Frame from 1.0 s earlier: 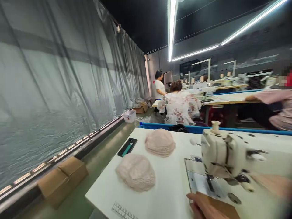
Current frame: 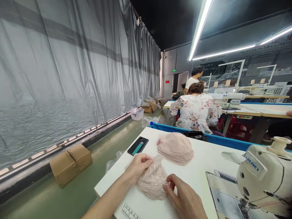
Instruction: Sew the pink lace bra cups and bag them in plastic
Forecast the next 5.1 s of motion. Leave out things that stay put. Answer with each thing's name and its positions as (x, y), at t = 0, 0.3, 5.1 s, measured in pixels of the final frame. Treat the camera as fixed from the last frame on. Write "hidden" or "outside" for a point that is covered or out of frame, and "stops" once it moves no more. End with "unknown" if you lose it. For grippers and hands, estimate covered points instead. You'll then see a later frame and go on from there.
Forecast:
pink lace cup piece: (154, 175) (153, 177) outside

